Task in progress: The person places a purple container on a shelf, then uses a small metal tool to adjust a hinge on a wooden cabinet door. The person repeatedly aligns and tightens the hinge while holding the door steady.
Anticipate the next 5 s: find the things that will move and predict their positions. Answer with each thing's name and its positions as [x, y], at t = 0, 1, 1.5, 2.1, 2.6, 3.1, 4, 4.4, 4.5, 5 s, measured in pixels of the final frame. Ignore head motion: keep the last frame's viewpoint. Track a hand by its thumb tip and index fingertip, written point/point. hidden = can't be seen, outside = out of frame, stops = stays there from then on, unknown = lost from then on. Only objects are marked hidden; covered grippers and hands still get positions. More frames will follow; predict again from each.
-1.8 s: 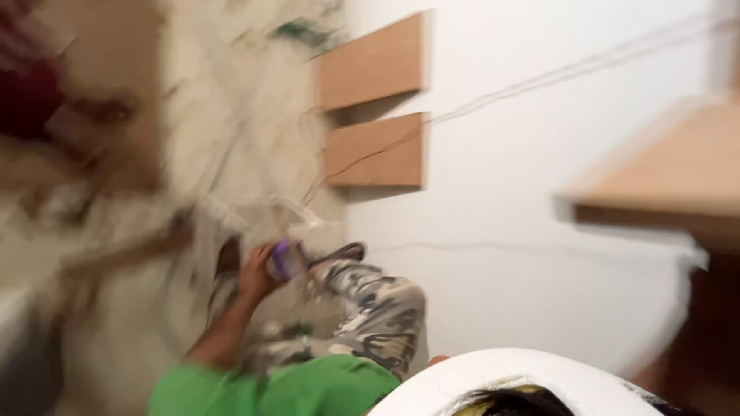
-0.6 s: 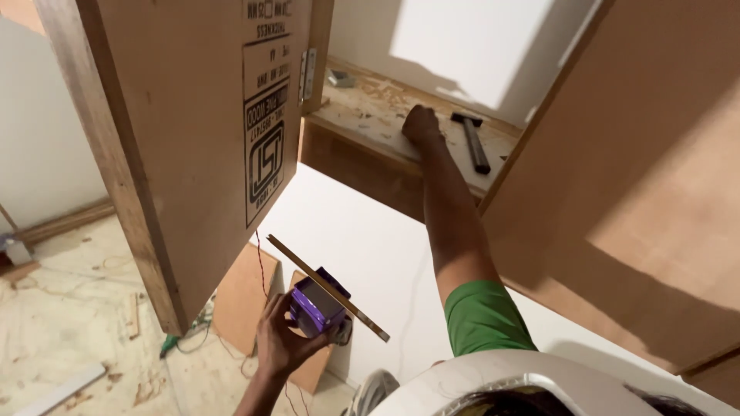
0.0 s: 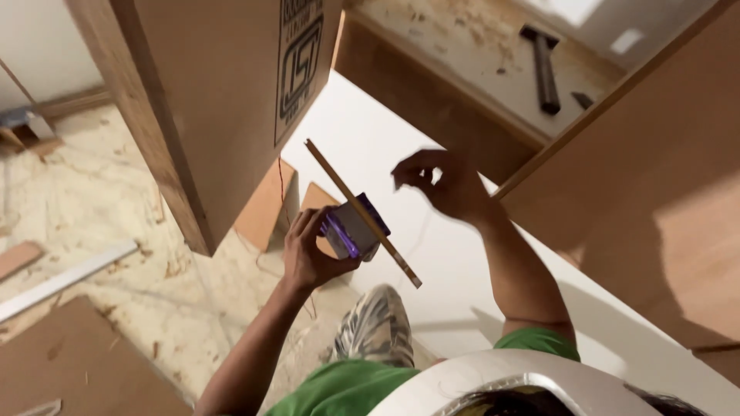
purple plastic container: [353, 230] [376, 237] [386, 240] [385, 237] [418, 194] [467, 51] [462, 54] [461, 56] [467, 47] [456, 84]
thin wooden strip: [363, 213] [412, 222] [417, 237] [412, 233] [431, 172] [484, 20] [478, 26] hidden hidden hidden
small flat metal tool: [397, 185] [400, 238] [408, 233] [405, 233] hidden hidden outside [525, 47] [512, 86] [464, 234]
left hand: [356, 253]/[336, 209] [379, 261]/[356, 222] [399, 268]/[369, 225] [391, 267]/[370, 222] [428, 225]/[401, 184] [489, 92]/[462, 56] [477, 93]/[445, 56] [477, 102]/[443, 49] [467, 97]/[436, 49] [451, 233]/[461, 233]
right hand: [406, 170]/[399, 167] [407, 240]/[410, 234] [419, 232]/[419, 232] [418, 225]/[416, 226] [464, 172]/[463, 174] [503, 27]/[508, 29] outside/[480, 0] [530, 61]/[522, 65] [522, 144]/[515, 149] [469, 242]/[464, 247]

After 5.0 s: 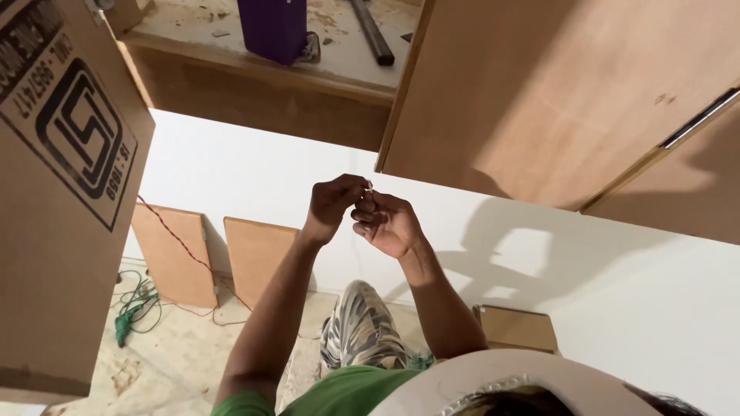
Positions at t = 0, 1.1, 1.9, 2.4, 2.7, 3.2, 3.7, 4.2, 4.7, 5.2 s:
small flat metal tool: [368, 187] [368, 203] [366, 169] [367, 167] [364, 178] [335, 238] [298, 273] stops
left hand: [357, 191]/[366, 187] [363, 210]/[364, 203] [360, 166]/[361, 167] [359, 164]/[359, 168] [356, 176]/[356, 181] [329, 240]/[328, 241] [294, 276]/[291, 278] stops
right hand: [375, 192]/[372, 199] [373, 207]/[371, 214] [549, 48]/[547, 78] [546, 49]/[544, 78] [547, 50]/[546, 79] [389, 173]/[400, 134] [366, 181]/[369, 143] [365, 189]/[366, 154] [346, 185]/[374, 131] [353, 192]/[371, 149]

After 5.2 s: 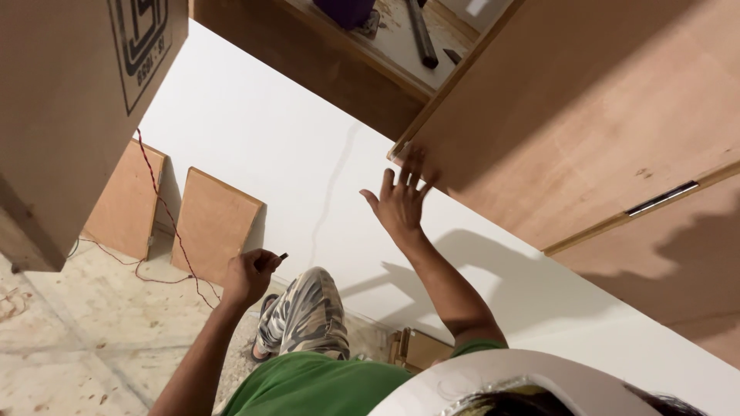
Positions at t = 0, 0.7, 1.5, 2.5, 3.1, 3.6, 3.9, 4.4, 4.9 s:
small flat metal tool: [282, 257] [283, 270] [291, 242] [297, 243] [279, 252] [232, 281] [223, 281] stops
left hand: [277, 259]/[273, 261] [280, 271]/[275, 272] [285, 247]/[286, 251] [293, 244]/[294, 245] [273, 254]/[272, 254] [229, 283]/[226, 282] [218, 286]/[215, 285] stops
right hand: [366, 193]/[400, 158] [349, 198]/[392, 153] [361, 205]/[391, 166] [359, 233]/[383, 189] [360, 187]/[401, 133] outside outside outside outside

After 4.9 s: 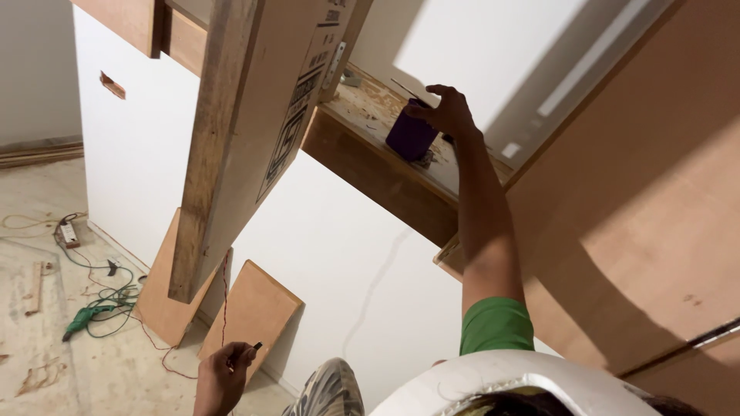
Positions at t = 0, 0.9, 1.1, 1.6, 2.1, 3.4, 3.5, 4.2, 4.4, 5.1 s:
small flat metal tool: [257, 346] [249, 348] [250, 349] [248, 351] [251, 347] [250, 355] [251, 360] [246, 366] stops
left hand: [251, 350]/[248, 351] [244, 352]/[241, 353] [244, 354]/[242, 355] [243, 355]/[239, 356] [245, 353]/[243, 353] [245, 360]/[240, 359] [246, 363]/[241, 363] [243, 368]/[238, 368] stops
right hand: [406, 113]/[432, 88] [404, 108]/[413, 94] [402, 108]/[411, 88] [401, 112]/[418, 84] [399, 118]/[421, 116] [433, 232]/[456, 211] [426, 246]/[456, 223] [420, 253]/[455, 228] [413, 262]/[445, 235] [420, 258]/[449, 231]

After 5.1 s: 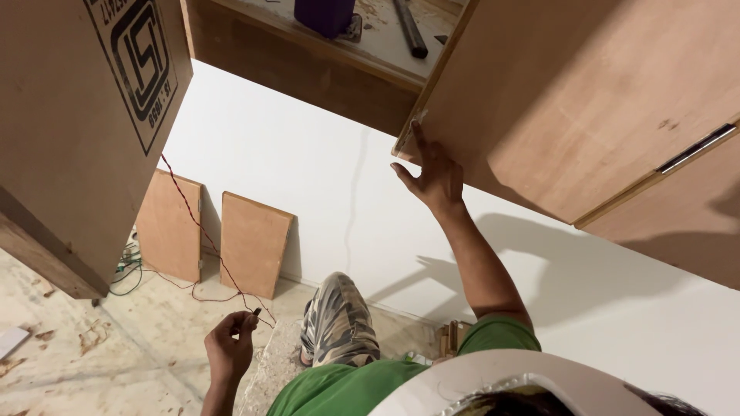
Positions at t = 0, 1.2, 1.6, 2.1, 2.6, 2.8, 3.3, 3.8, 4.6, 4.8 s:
right hand: [392, 164]/[416, 124] [390, 187]/[408, 144] [403, 177]/[420, 125] [399, 188]/[402, 155] [416, 176]/[410, 141] [406, 187]/[405, 153] [405, 172]/[408, 125] [396, 191]/[396, 152] [401, 169]/[421, 109] [415, 165]/[422, 112]

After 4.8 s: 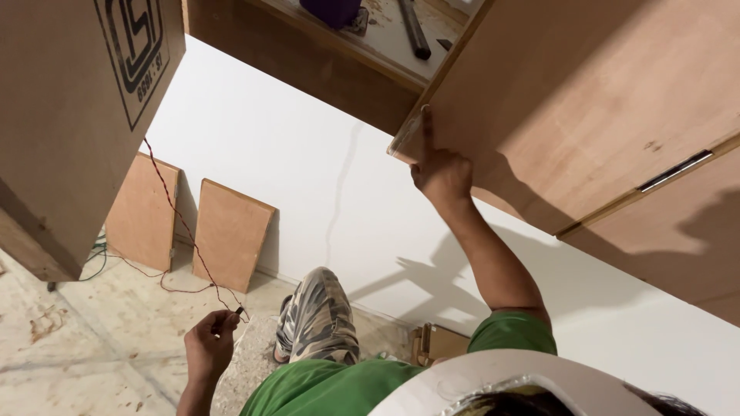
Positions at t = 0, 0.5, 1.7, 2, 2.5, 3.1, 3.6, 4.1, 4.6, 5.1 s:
small flat metal tool: [238, 311] [239, 310] [242, 308] [248, 307] [245, 306] [256, 304] [293, 242] [314, 240] [427, 89] [421, 95]
left hand: [235, 315]/[232, 315] [236, 315]/[233, 315] [239, 312]/[237, 311] [243, 311]/[240, 311] [241, 310]/[238, 310] [252, 308]/[249, 307] [294, 249]/[297, 248] [313, 246]/[315, 245] [292, 268]/[293, 262] [278, 267]/[279, 264]
right hand: [413, 164]/[425, 110] [440, 158]/[429, 115] [395, 165]/[435, 84] [386, 187]/[413, 125] [382, 206]/[404, 142] [418, 161]/[427, 120] [331, 245]/[329, 237] [323, 241]/[322, 239] [437, 92]/[434, 86] [420, 110]/[423, 97]

